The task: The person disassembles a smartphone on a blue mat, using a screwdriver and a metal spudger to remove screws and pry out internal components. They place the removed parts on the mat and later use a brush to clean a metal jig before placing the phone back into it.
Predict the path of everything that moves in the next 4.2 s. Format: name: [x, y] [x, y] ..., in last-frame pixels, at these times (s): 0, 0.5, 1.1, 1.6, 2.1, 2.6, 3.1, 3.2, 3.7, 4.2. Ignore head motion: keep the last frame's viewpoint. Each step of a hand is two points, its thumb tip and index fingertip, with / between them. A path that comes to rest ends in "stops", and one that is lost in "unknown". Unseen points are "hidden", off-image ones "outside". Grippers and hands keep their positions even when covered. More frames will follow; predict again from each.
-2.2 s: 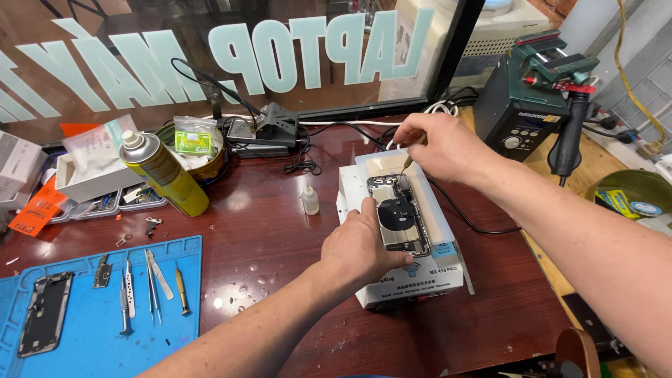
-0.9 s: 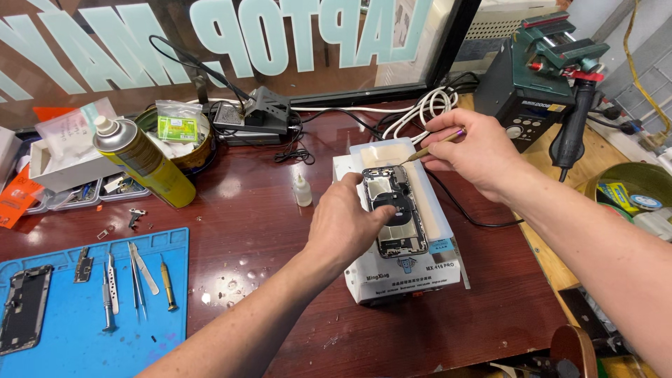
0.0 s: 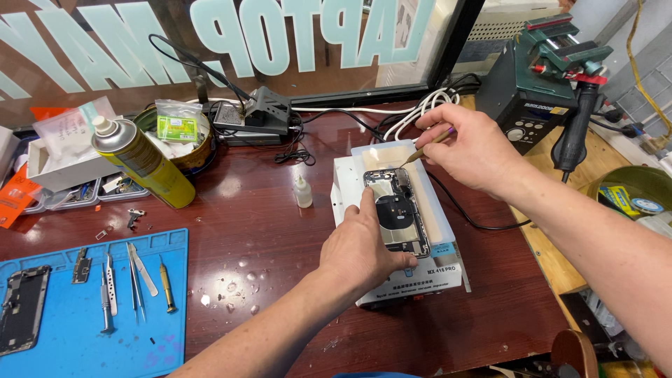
gold screwdriver with purple cap: [427, 148] [428, 148] [418, 139] [411, 148] [426, 146] [391, 159] [321, 172] [310, 182] [302, 201] [361, 163]
left hand: [415, 271]/[366, 193] [417, 269]/[367, 190] [415, 266]/[367, 190] [415, 268]/[366, 192] [418, 268]/[368, 190] [359, 184]/[352, 174] [247, 217]/[247, 218] [198, 230]/[192, 231] [175, 233]/[178, 224] [170, 228]/[169, 219]
right hand: [427, 146]/[421, 128] [428, 146]/[422, 127] [405, 149]/[411, 133] [406, 141]/[398, 134] [422, 139]/[420, 128] [404, 143]/[402, 135] [321, 161]/[321, 150] [308, 171]/[309, 161] [302, 188]/[303, 181] [369, 147]/[378, 117]

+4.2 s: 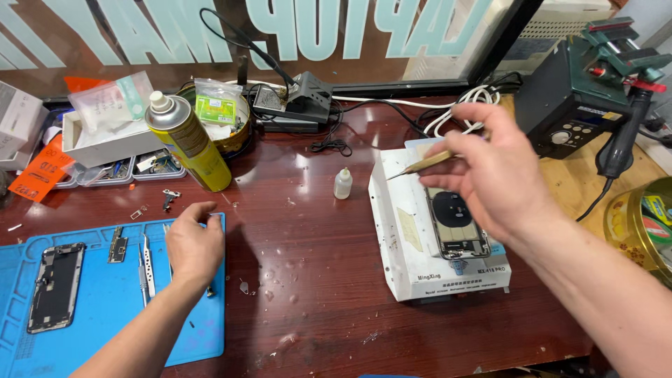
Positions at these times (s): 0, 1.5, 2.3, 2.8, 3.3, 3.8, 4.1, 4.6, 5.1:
gold screwdriver with purple cap: [433, 160] [484, 152] [490, 170] [482, 169] [503, 161] [510, 168] [543, 155] [354, 205] [345, 197]
small metal cover plate: hidden hidden hidden hidden hidden [476, 172] [500, 158] [310, 212] [192, 220]
left hand: [215, 215]/[212, 205] [480, 268]/[426, 197] [474, 262]/[433, 207] [474, 260]/[433, 204] [474, 259]/[433, 199] [472, 260]/[433, 198] [470, 229]/[424, 188] [298, 221]/[299, 220] [184, 223]/[178, 225]
right hand: [448, 144]/[453, 114] [460, 171]/[467, 168] [467, 181]/[459, 168] [460, 177]/[454, 164] [480, 168]/[471, 160] [477, 184]/[475, 169] [502, 164]/[497, 147] [327, 217]/[324, 196] [330, 205]/[329, 210]

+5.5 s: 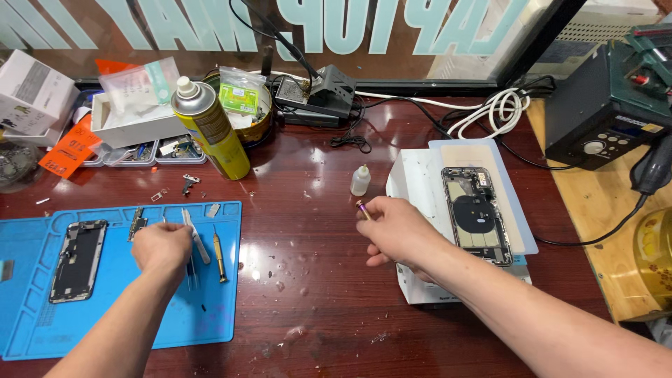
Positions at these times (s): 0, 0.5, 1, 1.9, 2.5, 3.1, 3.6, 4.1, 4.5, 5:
gold screwdriver with purple cap: [365, 213] [356, 241] [388, 255] stops
flat metal spudger: [198, 240] [198, 240] [187, 217] [374, 197] [558, 178] [544, 185] [544, 187] [536, 188] [537, 180] [536, 187]
left hand: [190, 230]/[186, 234] [200, 248]/[189, 252] [209, 243]/[197, 244] [395, 202]/[376, 219] [499, 280]/[439, 191] [497, 283]/[451, 210] [497, 280]/[450, 203] [494, 281]/[442, 194] [494, 280]/[444, 200] [496, 282]/[447, 201]
right hand: [358, 221]/[360, 229] [349, 251]/[358, 236] [342, 243]/[343, 224] [422, 211]/[394, 194] [547, 168]/[528, 166] [535, 175]/[516, 175] [532, 176]/[515, 175] [524, 180]/[512, 178] [530, 171]/[513, 175] [527, 181]/[513, 181]

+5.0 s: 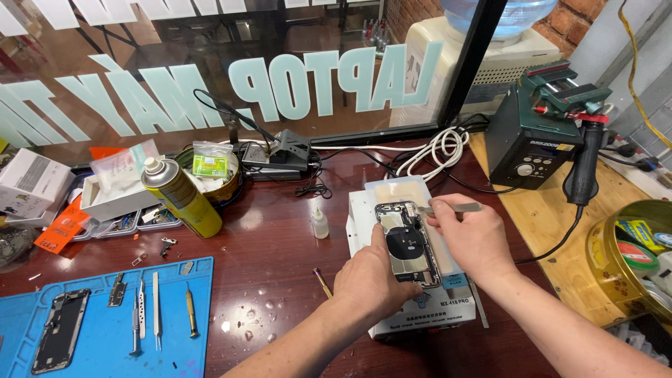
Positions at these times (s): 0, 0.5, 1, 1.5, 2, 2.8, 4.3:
right hand: [437, 205]/[431, 205] [450, 197]/[441, 203] [449, 197]/[443, 204] [439, 199]/[433, 203] [448, 199]/[440, 206] [435, 202]/[431, 201] [440, 200]/[435, 202]

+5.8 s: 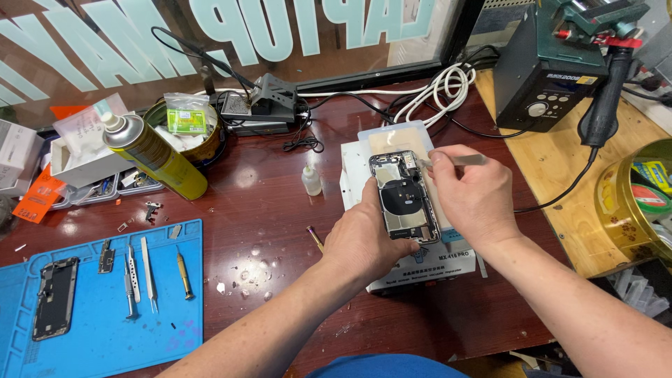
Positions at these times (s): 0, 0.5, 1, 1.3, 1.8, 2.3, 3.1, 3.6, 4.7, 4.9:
flat metal spudger: [455, 161] [465, 155] [506, 147] [519, 163] [510, 128] [507, 127] [364, 133] [209, 188] [251, 223] [265, 199]
dual camera module: [410, 162] [410, 158] [398, 161] [397, 160] [422, 111] [427, 123] [321, 191] [191, 232] [162, 231] [160, 234]
left hand: [415, 253]/[376, 187] [414, 253]/[375, 189] [388, 174]/[379, 140] [393, 160]/[380, 161] [402, 126]/[406, 125] [410, 135]/[413, 127] [291, 203]/[313, 184] [170, 238]/[181, 234] [147, 229]/[146, 228] [141, 230]/[145, 223]
right hand: [435, 155]/[430, 158] [447, 152]/[439, 157] [499, 135]/[480, 142] [513, 153]/[496, 159] [489, 141]/[465, 144] [473, 134]/[451, 137] [339, 180]/[331, 175] [191, 221]/[196, 217] [244, 206]/[244, 226] [253, 207]/[258, 215]

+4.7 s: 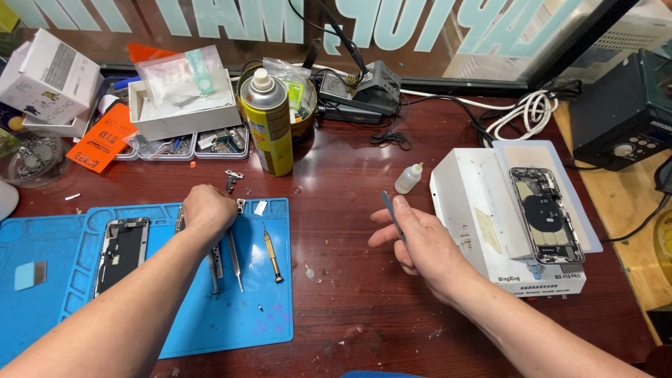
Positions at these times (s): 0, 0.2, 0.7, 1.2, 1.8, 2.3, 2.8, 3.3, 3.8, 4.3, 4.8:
flat metal spudger: [394, 217] [428, 196] [598, 171] [580, 169] [563, 171] [583, 166] [585, 184] [587, 202] [610, 204] [584, 186] [579, 185]
left hand: [228, 202]/[224, 200] [233, 203]/[234, 196] [515, 231]/[498, 224] [536, 242]/[502, 211] [533, 246]/[508, 216] [536, 248]/[507, 219] [535, 244]/[519, 234] [532, 241]/[520, 237] [531, 239]/[523, 237] [532, 241]/[524, 239] [523, 231]/[507, 222]
right hand: [400, 200]/[375, 218] [424, 203]/[407, 211] [562, 190]/[567, 185] [576, 190]/[563, 173] [565, 192]/[546, 179] [578, 185]/[560, 179] [569, 204]/[564, 199] [571, 224]/[568, 212] [592, 211]/[579, 221] [563, 202]/[571, 205] [565, 203]/[567, 201]

